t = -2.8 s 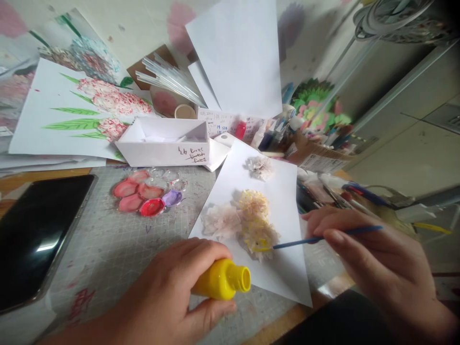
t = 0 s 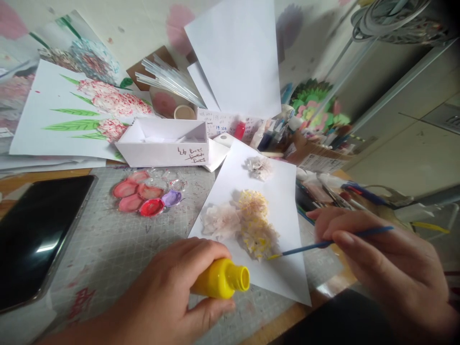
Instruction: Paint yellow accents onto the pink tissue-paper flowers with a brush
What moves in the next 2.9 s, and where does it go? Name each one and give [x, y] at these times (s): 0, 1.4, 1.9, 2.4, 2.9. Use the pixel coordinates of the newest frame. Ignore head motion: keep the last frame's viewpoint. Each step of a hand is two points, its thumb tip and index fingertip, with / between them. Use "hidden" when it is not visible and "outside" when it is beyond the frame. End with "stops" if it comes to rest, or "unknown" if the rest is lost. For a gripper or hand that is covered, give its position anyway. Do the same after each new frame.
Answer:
yellow paint bottle: [217, 279] [213, 279] [213, 274] [214, 273] [208, 273]
blue paintbrush: [331, 242] [326, 224] [335, 242] [350, 274] [360, 237]
left hand: [217, 294]/[227, 271] [220, 290]/[225, 268] [224, 291]/[223, 268] [227, 296]/[223, 267] [221, 286]/[220, 264]
right hand: [327, 232]/[328, 246] [333, 209]/[325, 221] unknown

